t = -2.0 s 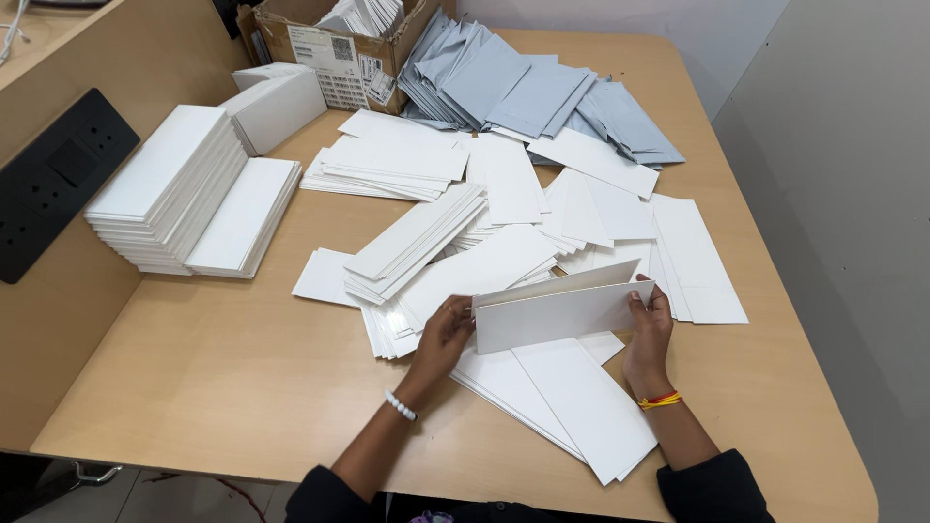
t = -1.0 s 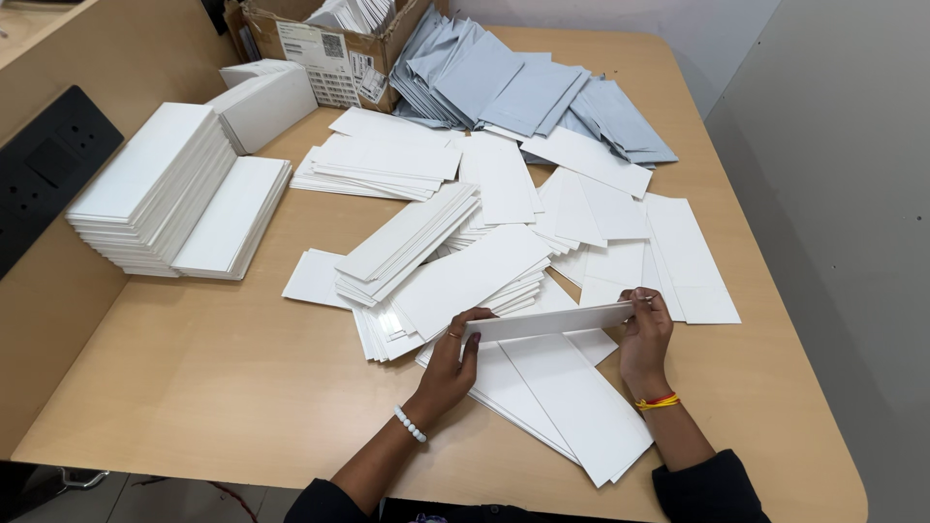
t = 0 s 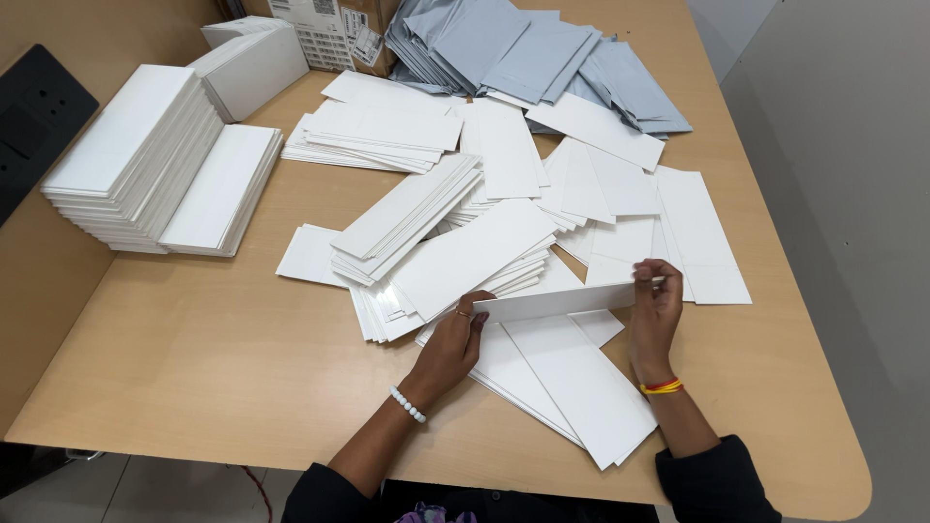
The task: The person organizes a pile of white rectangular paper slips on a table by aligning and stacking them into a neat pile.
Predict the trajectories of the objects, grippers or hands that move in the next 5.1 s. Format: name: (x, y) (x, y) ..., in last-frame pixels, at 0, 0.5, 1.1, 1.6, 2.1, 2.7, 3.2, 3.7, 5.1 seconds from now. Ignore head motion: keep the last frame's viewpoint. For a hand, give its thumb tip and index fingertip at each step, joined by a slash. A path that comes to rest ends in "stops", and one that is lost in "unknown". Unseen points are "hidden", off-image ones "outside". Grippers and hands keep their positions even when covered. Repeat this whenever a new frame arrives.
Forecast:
bundle of white paper slips: (558, 302) (530, 307) (528, 319) (258, 151) (231, 172) (226, 180) stops
bundle of white paper slips: (578, 386) (578, 386) (578, 386) (578, 386) (578, 386) (578, 386) (553, 357) (546, 369) (554, 340)
fanned pile of white paper slips: (468, 264) (468, 264) (468, 264) (468, 264) (468, 264) (481, 250) (470, 255) (456, 239) (449, 237)
left hand: (484, 317)/(488, 295) (485, 320)/(490, 289) (488, 338)/(504, 314) (240, 215)/(241, 185) (238, 220)/(234, 203) (461, 279)/(447, 233) (476, 297)/(483, 262) (460, 281)/(463, 249) (465, 273)/(481, 281)
right hand: (637, 270)/(642, 264) (578, 306)/(577, 296) (578, 314)/(579, 304) (576, 306)/(596, 286) (574, 302)/(589, 273) (542, 304)/(545, 292) (524, 363)/(547, 288) (506, 396)/(516, 317) (532, 360)/(537, 295)

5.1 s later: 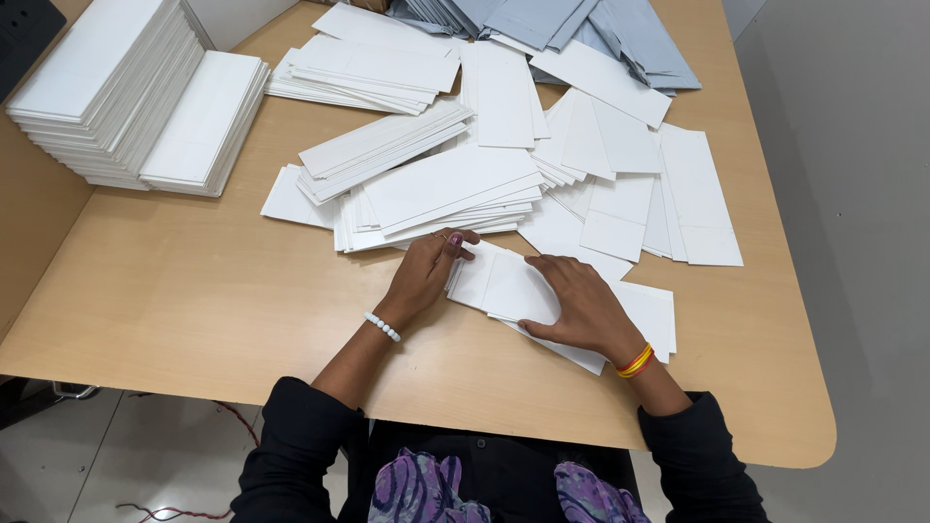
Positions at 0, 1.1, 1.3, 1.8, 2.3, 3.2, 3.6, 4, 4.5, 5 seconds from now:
bundle of white paper slips: (552, 301) (551, 300) (550, 300) (536, 284) (635, 274) (560, 260) (534, 276) (522, 268) (519, 279) (502, 271)
left hand: (458, 233)/(474, 243) (449, 226)/(466, 233) (449, 227)/(465, 234) (428, 214)/(452, 211) (460, 241)/(477, 223) (513, 332)/(520, 249) (522, 345)/(529, 257) (520, 331)/(515, 250) (522, 311)/(511, 243) (510, 286)/(500, 247)
right hand: (522, 326)/(531, 261) (514, 329)/(531, 255) (521, 326)/(534, 256) (525, 316)/(541, 252) (605, 305)/(658, 234) (533, 315)/(577, 230) (516, 335)/(549, 240) (514, 339)/(535, 246) (522, 323)/(522, 263) (518, 310)/(511, 269)

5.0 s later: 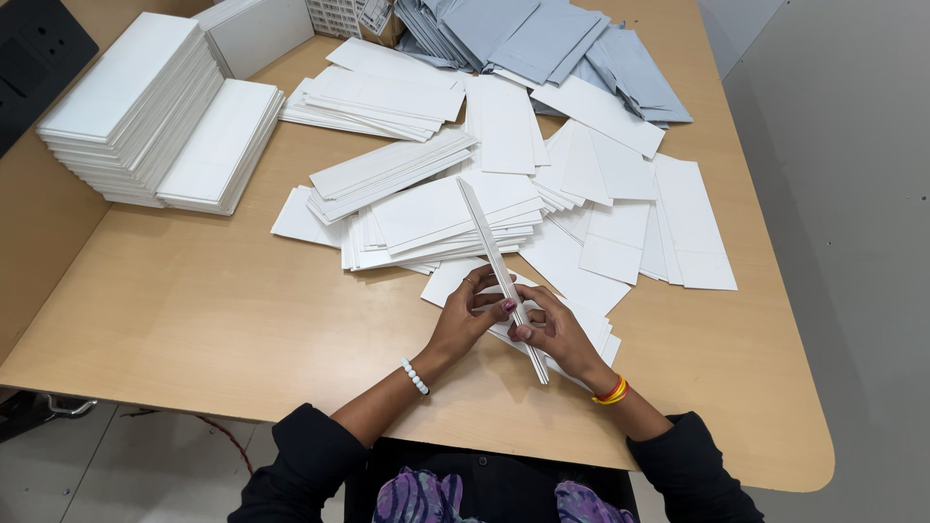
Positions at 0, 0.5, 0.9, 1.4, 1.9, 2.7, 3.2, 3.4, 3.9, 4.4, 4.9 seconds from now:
bundle of white paper slips: (503, 280) (516, 271) (539, 259) (537, 252) (545, 253) (546, 252) (524, 274) (517, 262) (558, 255) (412, 139) (262, 138)
thin bunch of white paper slips: hidden (496, 279) (478, 262) (328, 92) (235, 130) (219, 140) stops
left hand: (509, 304)/(500, 266) (498, 293)/(499, 269) (480, 281)/(485, 252) (348, 176)/(282, 122) (258, 150)/(222, 138) (418, 225)/(396, 182) (528, 317)/(522, 256) (524, 310)/(526, 274) (522, 297)/(514, 266) (377, 208)/(374, 197) (215, 176)/(210, 166)
right hand: (517, 327)/(511, 288) (540, 308)/(513, 295) (562, 303)/(523, 283) (564, 293)/(520, 277) (571, 291)/(528, 277) (560, 303)/(533, 274) (523, 339)/(531, 276) (515, 342)/(537, 270) (559, 291)/(565, 273) (544, 296)/(539, 282) (535, 303)/(534, 286)

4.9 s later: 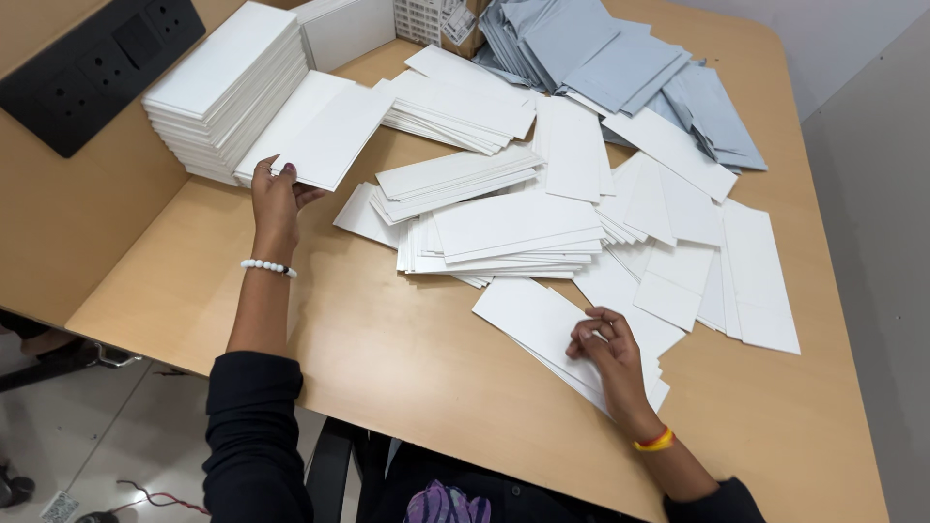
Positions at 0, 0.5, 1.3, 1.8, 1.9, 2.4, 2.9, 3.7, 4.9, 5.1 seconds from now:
bundle of white paper slips: (334, 134) (291, 124) (297, 120) (298, 125) (299, 124) (297, 126) (293, 122) (299, 128) (302, 128) (295, 117)
left hand: (287, 166)/(283, 156) (253, 176)/(227, 171) (292, 177)/(225, 174) (281, 174)/(239, 188) (281, 178)/(248, 190) (277, 181)/(252, 190) (282, 175)/(258, 187) (306, 183)/(233, 173) (312, 194)/(254, 185) (305, 191)/(247, 191)
right hand: (585, 333)/(586, 315) (509, 176)/(506, 169) (361, 99)/(378, 85) (375, 106)/(383, 88) (366, 108)/(381, 82) (365, 103)/(374, 85) (353, 108)/(359, 87) (375, 124)/(363, 101) (367, 130)/(363, 103) (360, 135)/(361, 106)

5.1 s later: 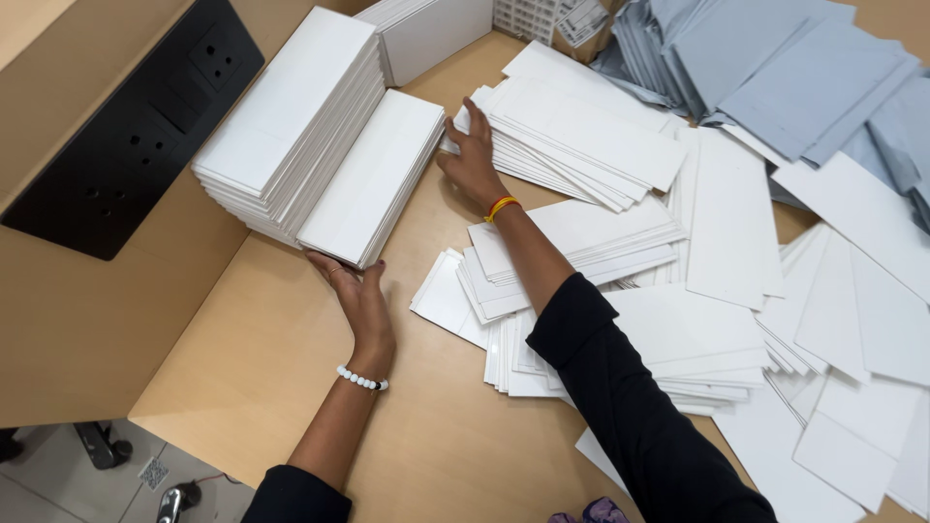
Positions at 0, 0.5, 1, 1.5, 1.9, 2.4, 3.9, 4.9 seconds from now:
small stack of white paper slips: (584, 138) (563, 143) (566, 135) (599, 168) (705, 256) (682, 281) (675, 264) (691, 268)
loose bunch of white paper slips: (589, 84) (589, 84) (589, 84) (589, 84) (589, 84) (589, 84) (578, 143) (630, 171)
left hand: (378, 259)/(312, 250) (351, 266)/(308, 255) (366, 271)/(329, 258) (371, 274)/(337, 258) (397, 282)/(350, 271) (493, 298)/(497, 271) (515, 181)/(498, 174) (711, 290)/(668, 226)
right hand: (442, 161)/(445, 122) (575, 183)/(599, 130) (561, 202)/(586, 118) (628, 217)/(635, 178) (729, 313)/(737, 229) (693, 346)/(742, 274) (691, 322)/(738, 260) (738, 292)/(776, 254)

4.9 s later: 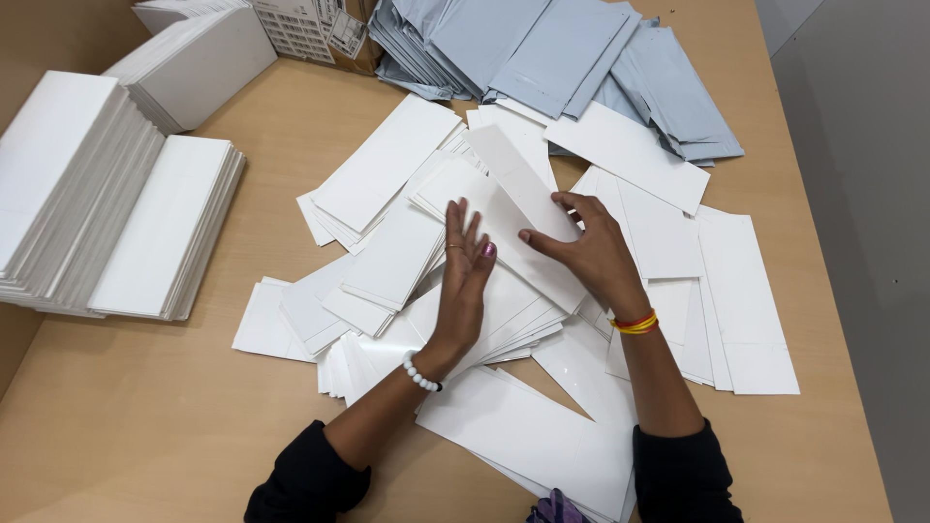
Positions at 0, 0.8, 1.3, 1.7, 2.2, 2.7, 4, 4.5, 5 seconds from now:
small stack of white paper slips: (487, 232) (492, 212) (489, 211) (495, 211) (508, 209) (508, 209) (493, 212) (495, 212) (508, 255)
few white paper slips: (523, 182) (422, 267) (430, 271) (441, 264) (456, 266) (457, 261) (442, 263) stops
white paper slip: hidden (492, 205) (494, 207) (501, 207) (484, 230) (469, 263) hidden hidden hidden
white paper slip: hidden hidden hidden hidden hidden (508, 206) (495, 209) (498, 209) (501, 225)
left hand: (489, 247)/(451, 200) (382, 242)/(429, 222) (415, 238)/(431, 214) (431, 238)/(427, 215) (454, 251)/(447, 215) (459, 254)/(455, 209) (435, 236)/(426, 219) (437, 235)/(427, 220) (443, 237)/(433, 221)
right hand: (519, 242)/(553, 202) (509, 279)/(549, 216) (512, 278)/(546, 209) (517, 273)/(551, 208) (504, 282)/(517, 234) (484, 323)/(486, 263) (520, 279)/(554, 230) (523, 276)/(557, 230) (527, 268)/(552, 240)

